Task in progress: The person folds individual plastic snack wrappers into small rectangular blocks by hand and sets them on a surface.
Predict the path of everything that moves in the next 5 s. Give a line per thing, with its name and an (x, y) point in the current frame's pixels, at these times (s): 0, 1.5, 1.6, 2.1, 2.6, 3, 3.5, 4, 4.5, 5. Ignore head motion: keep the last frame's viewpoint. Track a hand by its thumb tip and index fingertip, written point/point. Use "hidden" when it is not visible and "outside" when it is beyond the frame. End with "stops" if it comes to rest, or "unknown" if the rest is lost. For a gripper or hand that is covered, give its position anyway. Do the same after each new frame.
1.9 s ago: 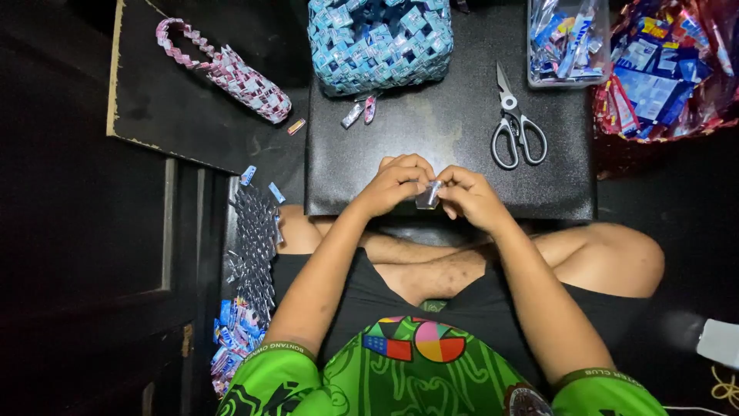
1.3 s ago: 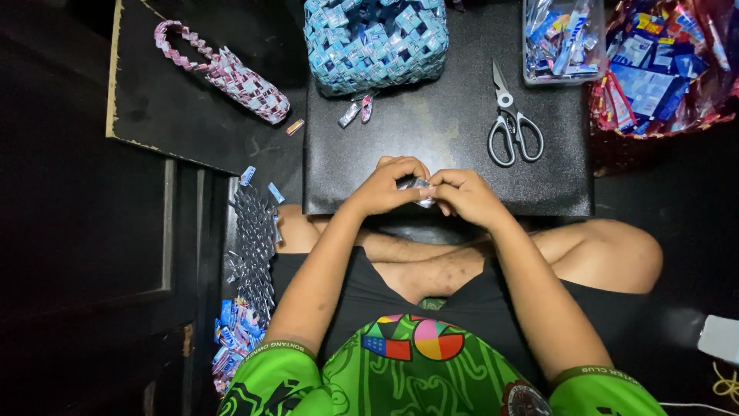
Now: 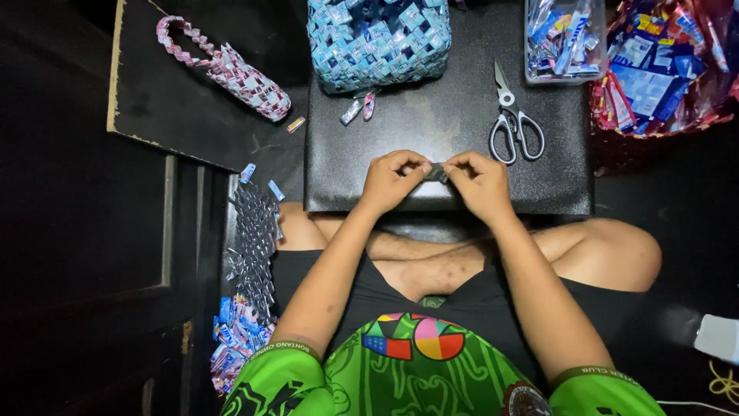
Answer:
black and gray scissors: (510, 110) (510, 110) (510, 110) (510, 110) (510, 110) (510, 110) (485, 134) (472, 156) (470, 168) (480, 159)
left hand: (424, 171)/(427, 165) (424, 172)/(421, 173) (424, 172)/(420, 174) (422, 173)/(427, 174) (434, 177)/(431, 159) (442, 183)/(443, 160) (449, 185)/(447, 160) (450, 186)/(449, 159) (447, 183)/(445, 161) (444, 183)/(444, 174)
right hand: (449, 170)/(447, 167) (451, 176)/(450, 174) (445, 179)/(450, 174) (444, 178)/(446, 178) (433, 207)/(437, 186) (506, 142)/(538, 115) (475, 139)/(496, 135) (463, 166)/(483, 164) (457, 182)/(481, 167) (460, 171)/(485, 167)

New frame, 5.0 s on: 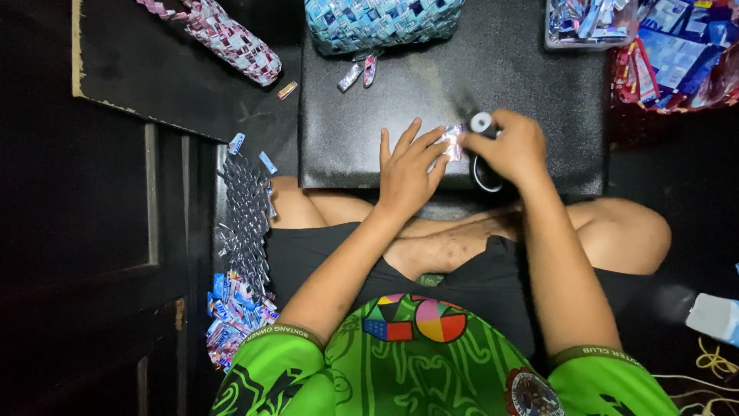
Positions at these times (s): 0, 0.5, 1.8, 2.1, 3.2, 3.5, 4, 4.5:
black and gray scissors: (486, 131) (495, 125) (489, 127) (485, 125) (489, 125) (494, 114) (495, 76) (487, 70)
left hand: (447, 155)/(446, 146) (448, 156)/(447, 149) (452, 160)/(452, 148) (451, 159)/(453, 142) (452, 175)/(459, 160) (450, 176)/(459, 162) stops
right hand: (463, 143)/(490, 139) (479, 135)/(494, 129) (471, 135)/(491, 133) (469, 135)/(489, 128) (468, 134)/(491, 126) (471, 120)/(493, 117) (487, 66)/(497, 81) (480, 58)/(491, 72)

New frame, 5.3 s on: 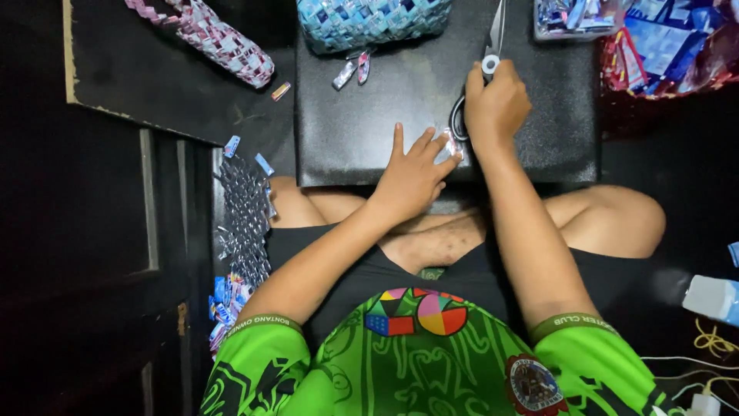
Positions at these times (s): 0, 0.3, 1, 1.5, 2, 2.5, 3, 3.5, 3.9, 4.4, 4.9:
silver foil snack wrapper: (453, 144) (454, 148) (457, 154) (435, 131) (448, 126) (443, 107) (440, 112) (440, 119) (441, 119) (414, 136) (417, 150)
black and gray scissors: (488, 75) (485, 81) (484, 93) (459, 130) (537, 83) (527, 102) stops
left hand: (439, 184)/(457, 153) (435, 182)/(444, 142) (444, 144)/(448, 130) (441, 126)/(441, 123) (439, 113)/(436, 109) (443, 115)/(433, 108) (444, 123)/(436, 107) (444, 128)/(431, 115) (446, 132)/(435, 125) (413, 123)/(412, 131) (395, 147)/(402, 153)
right hand: (479, 67)/(489, 80) (475, 73)/(487, 83) (470, 82)/(483, 92) (439, 121)/(461, 132) (477, 101)/(502, 89) (454, 117)/(452, 120) (446, 124)/(449, 124) (446, 125)/(448, 129) (445, 127)/(445, 130) (433, 139)/(423, 135) (432, 153)/(429, 148)

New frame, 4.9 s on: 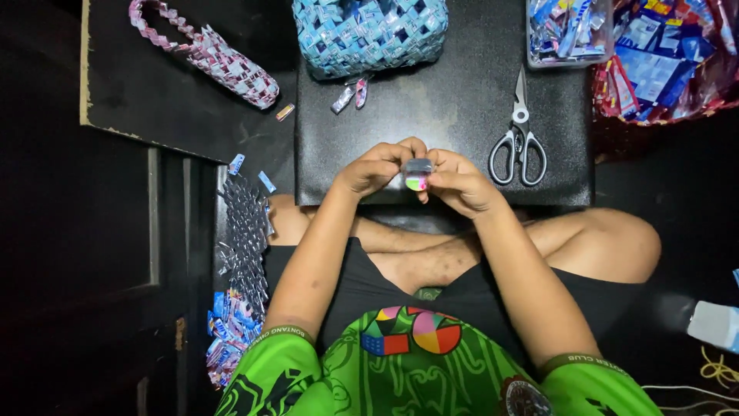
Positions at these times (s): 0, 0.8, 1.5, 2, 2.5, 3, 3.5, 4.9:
silver foil snack wrapper: (417, 173) (423, 182) (427, 167) (425, 162) (425, 160) (422, 168) (420, 175) (426, 153)
left hand: (395, 171)/(402, 177) (418, 192)/(409, 188) (423, 176)/(416, 174) (428, 181)/(418, 175) (424, 175)/(417, 170) (423, 178)/(412, 174) (405, 185)/(405, 175) (416, 160)/(405, 125)
right hand: (431, 176)/(429, 171) (436, 189)/(436, 182) (432, 173)/(437, 170) (439, 156)/(434, 148) (434, 167)/(444, 155) (435, 168)/(436, 171) (430, 195)/(438, 180) (438, 157)/(437, 157)

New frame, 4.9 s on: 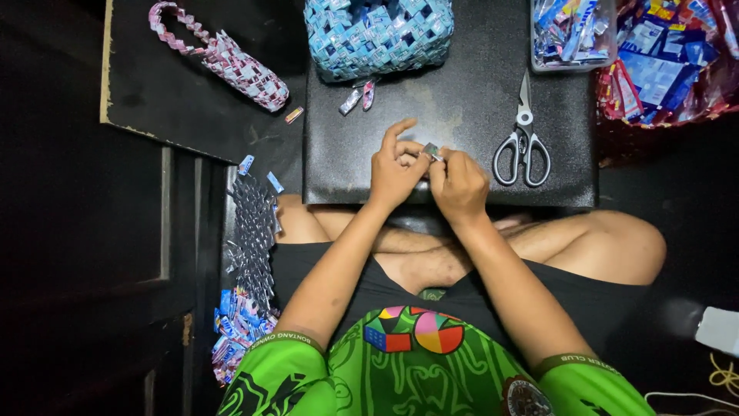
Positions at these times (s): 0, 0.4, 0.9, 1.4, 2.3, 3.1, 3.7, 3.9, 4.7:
left hand: (422, 159)/(411, 125) (412, 152)/(410, 168) (428, 160)/(427, 144) (416, 154)/(412, 143) (434, 166)/(431, 168) (427, 152)/(421, 151) stops
right hand: (444, 156)/(443, 157) (439, 157)/(435, 164) (446, 161)/(444, 150) (442, 149)/(437, 143) (435, 157)/(439, 154) (439, 154)/(440, 151) (432, 158)/(431, 148) (431, 163)/(431, 151) (444, 153)/(438, 144)

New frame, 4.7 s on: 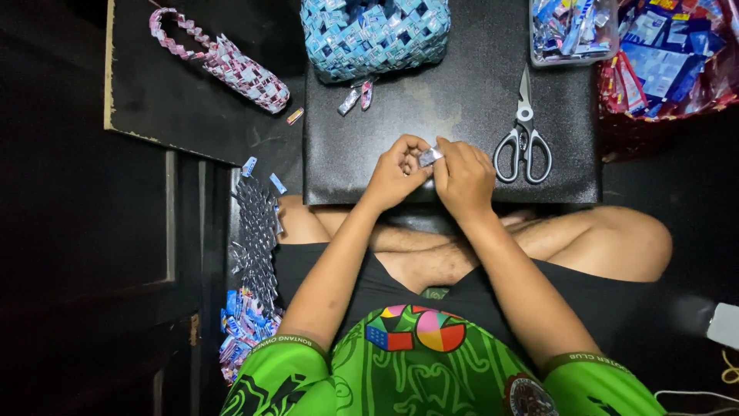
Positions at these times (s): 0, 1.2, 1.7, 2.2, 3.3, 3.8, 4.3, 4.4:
left hand: (427, 171)/(425, 149) (418, 152)/(420, 133) (421, 152)/(421, 138) (430, 161)/(435, 147) (430, 162)/(420, 156) (433, 177)/(425, 155) (435, 172)/(429, 153) (437, 172)/(434, 159)
right hand: (442, 152)/(437, 143) (420, 165)/(433, 162) (423, 161)/(435, 159) (442, 153)/(443, 162) (447, 152)/(446, 152) (445, 153)/(437, 151) (451, 149)/(447, 151) (452, 147)/(447, 151)

